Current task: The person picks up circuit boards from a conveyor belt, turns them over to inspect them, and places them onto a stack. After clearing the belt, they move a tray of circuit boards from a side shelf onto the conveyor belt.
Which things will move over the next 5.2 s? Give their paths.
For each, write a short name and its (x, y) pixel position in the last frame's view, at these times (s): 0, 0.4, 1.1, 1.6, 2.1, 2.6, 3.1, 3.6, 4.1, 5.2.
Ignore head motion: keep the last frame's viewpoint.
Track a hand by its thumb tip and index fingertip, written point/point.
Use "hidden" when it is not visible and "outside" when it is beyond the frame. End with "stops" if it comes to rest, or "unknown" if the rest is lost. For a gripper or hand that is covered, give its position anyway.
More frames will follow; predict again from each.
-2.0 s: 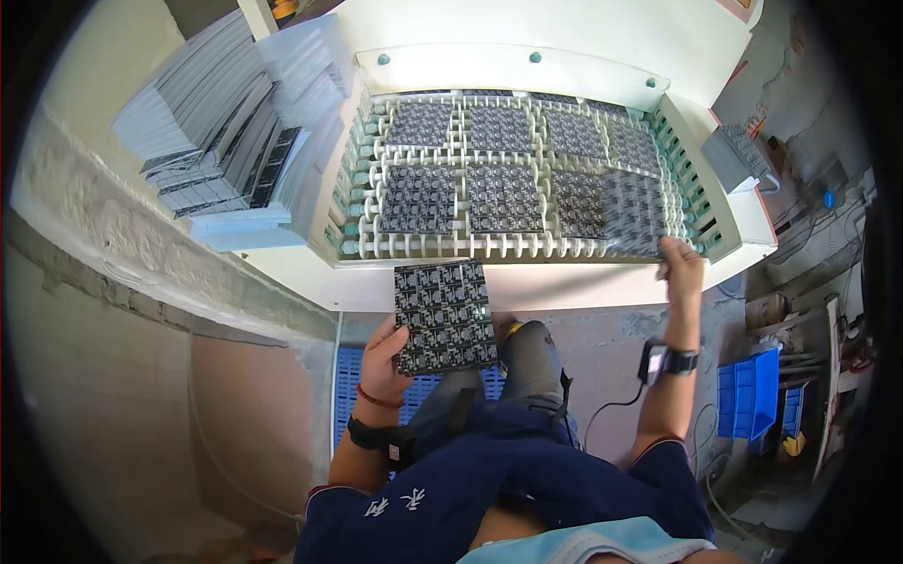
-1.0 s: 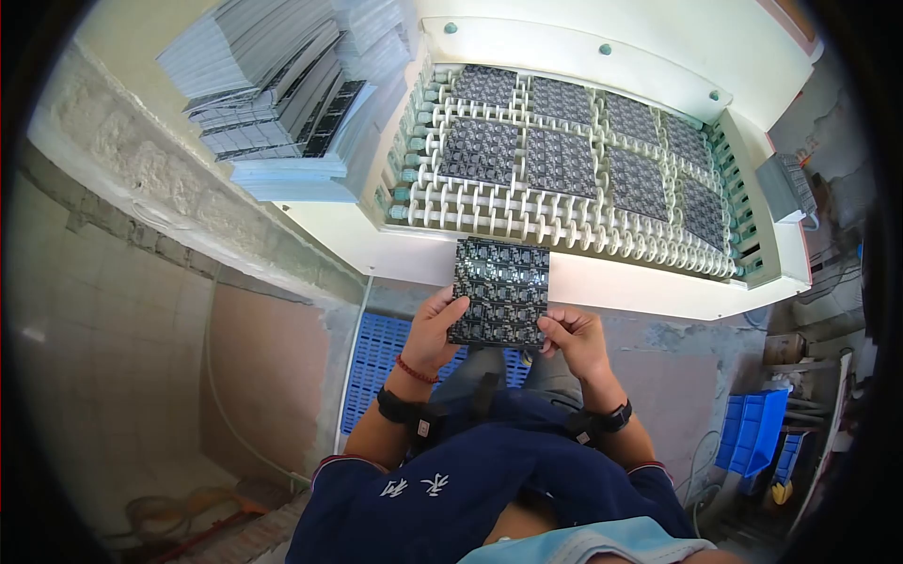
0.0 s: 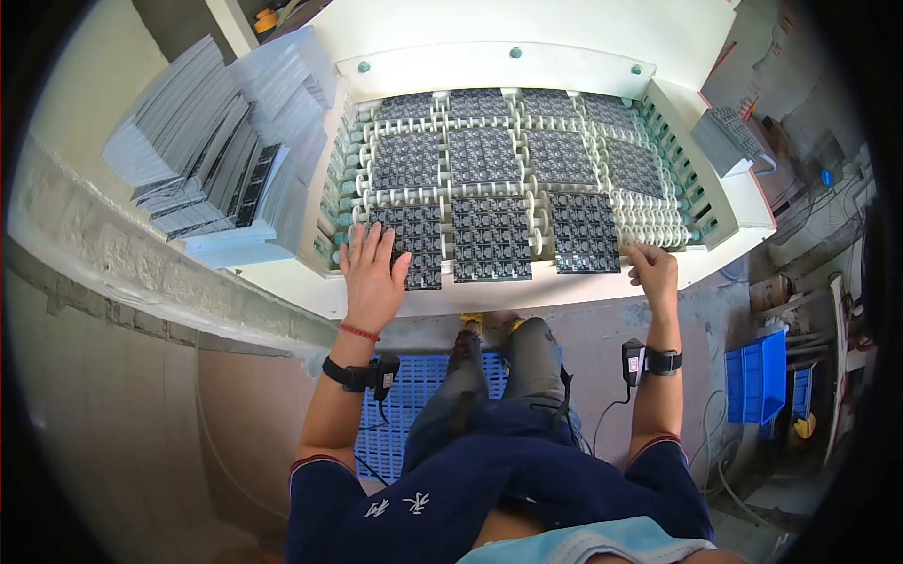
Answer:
black circuit board: (406, 247) (414, 206) stops
stack of circuit boards: hidden hidden (741, 137) (745, 162) (510, 294) (455, 310) (441, 326) (401, 343) (390, 352) (400, 334)
black circuit board: hidden hidden hidden hidden hidden (543, 247) (635, 174) (591, 116) stops
black circuit board: hidden hidden hidden hidden hidden hidden hidden (468, 272) (382, 239) (377, 158)
left hand: (406, 257)/(390, 234) (388, 277)/(375, 250) (369, 308)/(360, 290) (386, 314)/(385, 295) (459, 310)/(494, 290) (431, 337)/(442, 303) (415, 349)/(422, 323) (375, 367)/(388, 341) (364, 381)/(373, 349) (370, 359)/(382, 329)
right hand: (630, 249)/(628, 252) (735, 205)/(743, 207) (760, 151)/(757, 156) (760, 189)/(756, 191) (561, 304)/(546, 303) (597, 259)/(596, 265) (634, 212)/(641, 208) (526, 291)/(525, 301) (434, 251)/(439, 260) (640, 208)/(640, 215)

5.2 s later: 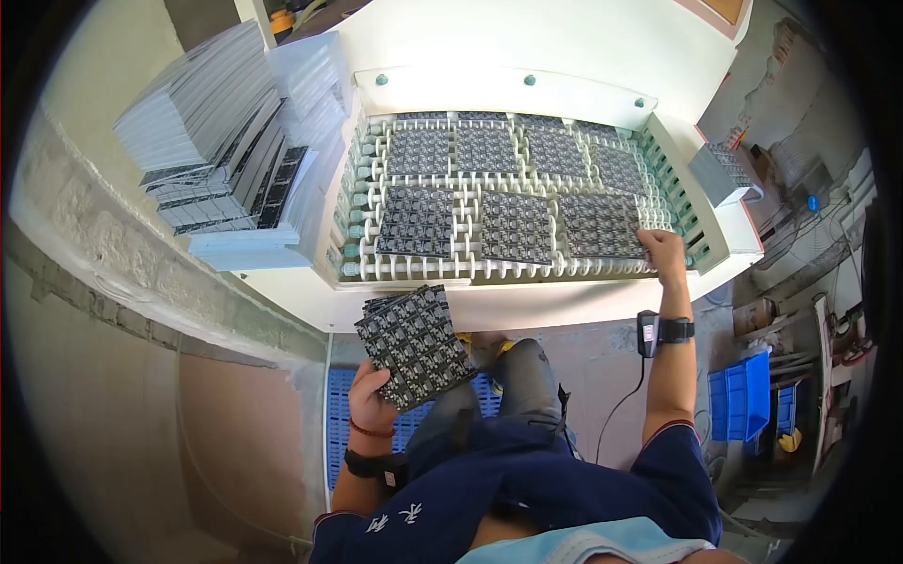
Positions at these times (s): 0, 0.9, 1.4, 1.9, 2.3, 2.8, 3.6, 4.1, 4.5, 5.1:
stack of circuit boards: (416, 347) (431, 352) (440, 352) (425, 357) (407, 368) (413, 339) (414, 335) (423, 338) (449, 343) (459, 346)
black circuit board: (615, 226) (615, 164) stops
black circuit board: hidden hidden hidden (510, 292) (453, 274) (415, 227) stops
black circuit board: hidden hidden hidden hidden hidden hidden (564, 231) (593, 152) stops
black circuit board: hidden hidden hidden hidden hidden hidden hidden (654, 227) (645, 162) (645, 162)
left hand: (385, 371)/(397, 342) (410, 372)/(415, 351) (418, 371)/(425, 348) (394, 380)/(412, 353) (369, 393)/(390, 364) (388, 359)/(397, 341) (392, 347)/(400, 331) (396, 353)/(407, 336) (410, 372)/(432, 348) (428, 369)/(443, 350)
right hand: (641, 232)/(640, 239) (482, 361)/(481, 363) (491, 361)/(487, 363) (549, 320)/(546, 324) (495, 295)/(495, 302) (465, 327)/(466, 330) (597, 236)/(598, 244) (683, 230)/(684, 240) (615, 283)/(611, 284) (504, 349)/(502, 348)

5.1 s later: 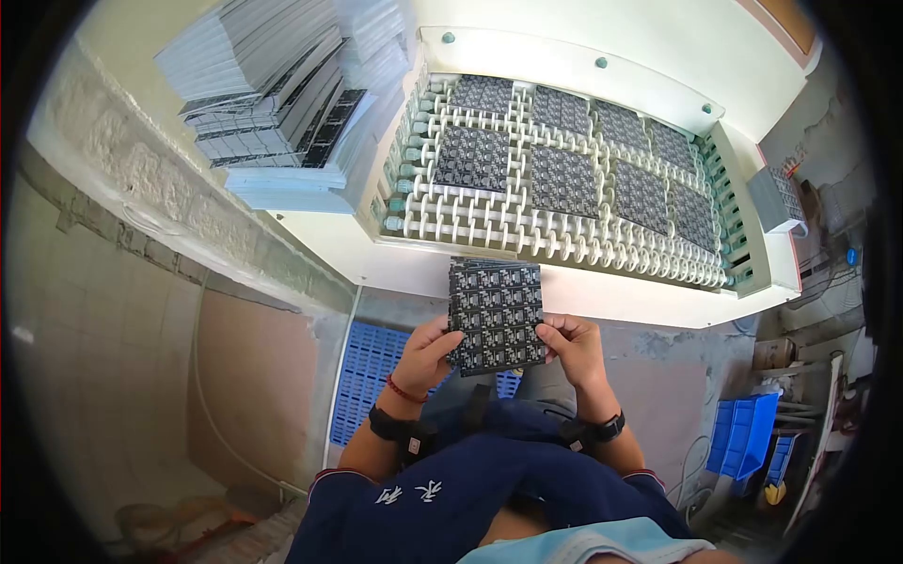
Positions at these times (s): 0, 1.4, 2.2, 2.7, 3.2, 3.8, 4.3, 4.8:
black circuit board: hidden (495, 202) (522, 152) stops
black circuit board: hidden (713, 259) (703, 166) stops
stack of circuit boards: hidden hidden (785, 192) (789, 196) (784, 246) (538, 288) (495, 303) (478, 307)
left hand: (460, 335)/(479, 317) (490, 226)/(470, 192) (482, 206)/(463, 177) (482, 204)/(468, 181) (481, 207)/(465, 184) (469, 296)/(518, 283) (467, 323)/(483, 291) (458, 324)/(466, 298)
right hand: (539, 327)/(538, 326) (724, 273)/(723, 274) (778, 209)/(797, 225) (794, 212)/(790, 220) (791, 275)/(785, 272) (571, 328)/(556, 319) (539, 335)/(536, 327) (565, 326)/(564, 331)

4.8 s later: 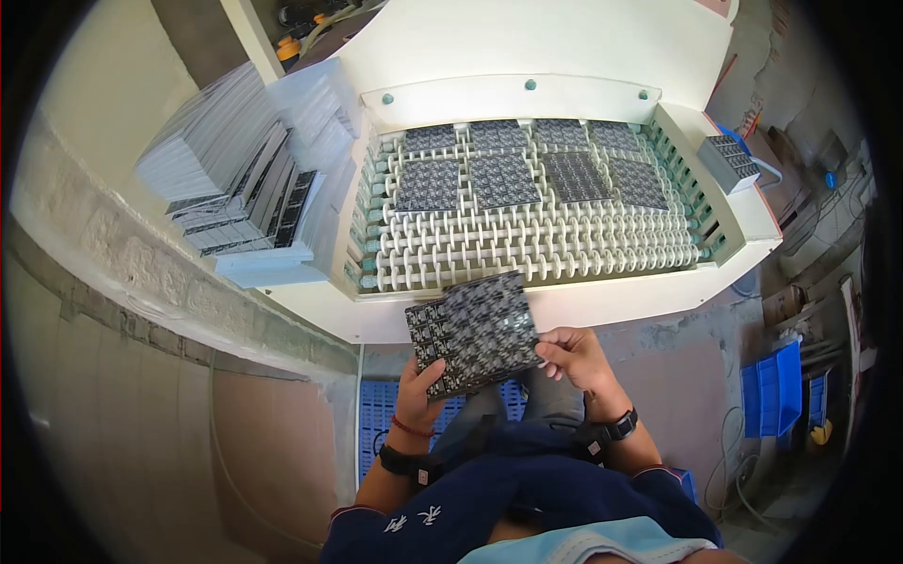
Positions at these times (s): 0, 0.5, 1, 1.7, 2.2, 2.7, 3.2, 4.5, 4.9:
stack of circuit boards: (454, 345) (419, 366) (417, 359) (468, 328) (459, 342) (476, 342) (479, 345) (416, 361) (463, 330)
black circuit board: (491, 324) (478, 267) (435, 147) stops
black circuit board: hidden hidden (474, 248) (500, 158) stops
black circuit board: hidden hidden hidden (584, 223) (564, 155) stops
black circuit board: hidden hidden hidden hidden (653, 217) (640, 189) stops
black circuit board: hidden hidden hidden hidden hidden hidden hidden (471, 249) (504, 192)
left hand: (439, 364)/(443, 340) (381, 389)/(402, 358) (383, 382)/(397, 358) (441, 341)/(451, 315) (427, 369)/(442, 334) (447, 364)/(456, 337) unknown
right hand: (539, 345)/(539, 350) (521, 290)/(519, 295) (521, 263)/(519, 268) (608, 245)/(605, 251) (682, 226)/(685, 228) (532, 346)/(529, 350) (523, 362)/(521, 368) (523, 262)/(520, 269) (526, 319)/(527, 318)

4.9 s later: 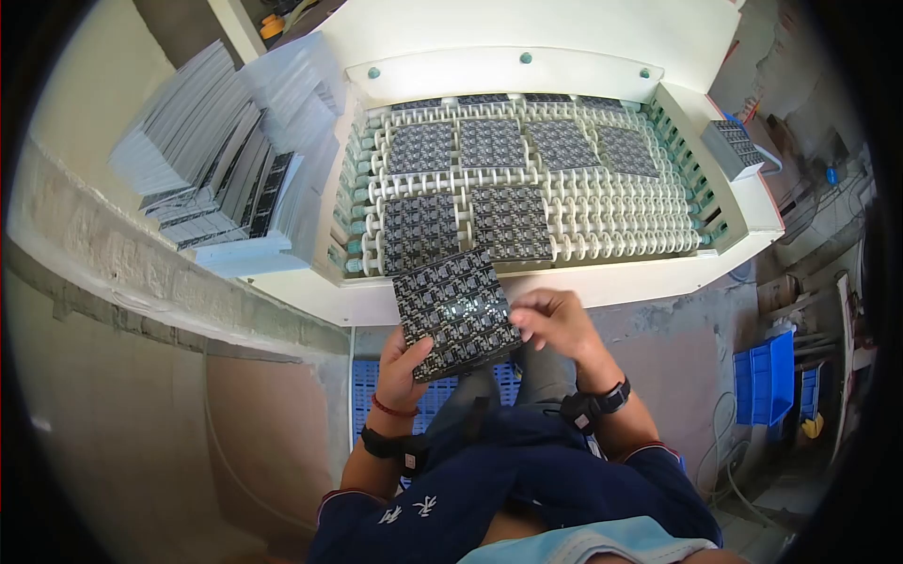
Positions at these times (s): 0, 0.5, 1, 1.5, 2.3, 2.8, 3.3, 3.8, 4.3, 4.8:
stack of circuit boards: (451, 319) (464, 324) (466, 330) (452, 334) (459, 334) (409, 335) (397, 348) (416, 314) (446, 319) (459, 325)
black circuit board: (454, 307) (593, 210) (566, 146) stops
black circuit board: hidden hidden (657, 207) (629, 140) stops
black circuit board: hidden hidden hidden hidden hidden (563, 248) (421, 240) (476, 170) stops
left hand: (428, 341)/(434, 312) (433, 348)/(446, 315) (433, 356)/(443, 322) (429, 360)/(432, 331) (434, 359)/(436, 330) (370, 361)/(385, 331) (360, 382)/(366, 348) (387, 338)/(390, 318) (407, 333)/(417, 310) (423, 338)/(433, 318)
right hand: (519, 307)/(520, 305) (630, 220)/(631, 229) (669, 228)/(672, 230) (507, 350)/(507, 354) (512, 353)/(511, 357) (601, 283)/(596, 291) (470, 256)/(470, 262) (469, 311)/(472, 315) (563, 231)/(563, 237) (627, 210)/(628, 207)

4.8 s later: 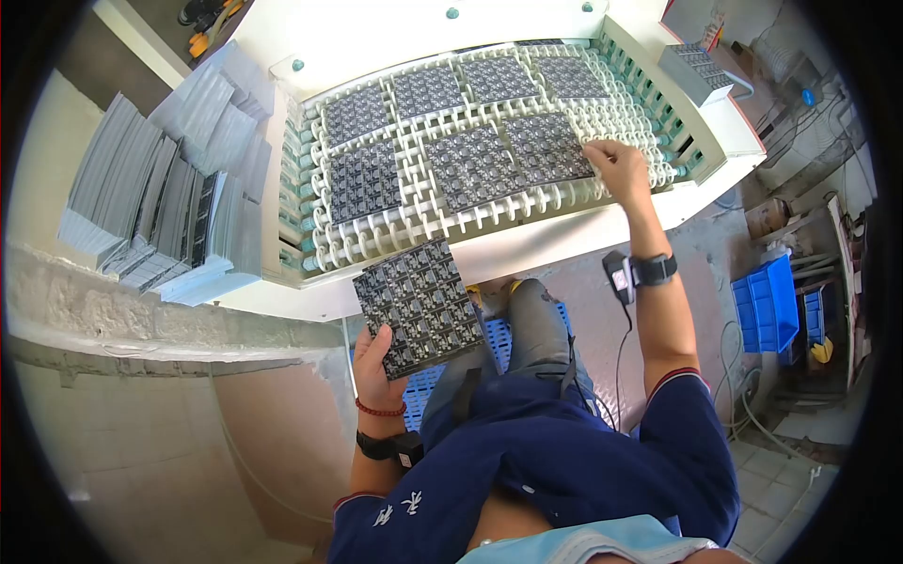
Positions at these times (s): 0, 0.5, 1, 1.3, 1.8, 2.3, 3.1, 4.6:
stack of circuit boards: (419, 307) (419, 307) (418, 305) (414, 309) (420, 313) (414, 320) (405, 308) (382, 316)
black circuit board: (471, 166) (454, 147) (463, 128) stops
black circuit board: (547, 148) (550, 121) stops
black circuit board: hidden hidden (463, 246) (601, 110) (587, 98) stops
left hand: (384, 328)/(392, 304) (387, 328)/(393, 302) (389, 312)/(395, 285) (376, 343)/(393, 303) (390, 345)/(399, 306) (383, 353)/(391, 320) (385, 336)/(382, 309) (369, 334)/(368, 311)
right hand: (584, 152)/(586, 148) (452, 208)/(466, 183) (519, 245)/(516, 249) (631, 120)/(632, 125) (677, 405)/(637, 382) (672, 520)/(604, 539) (466, 298)/(469, 280) (494, 152)/(504, 163)

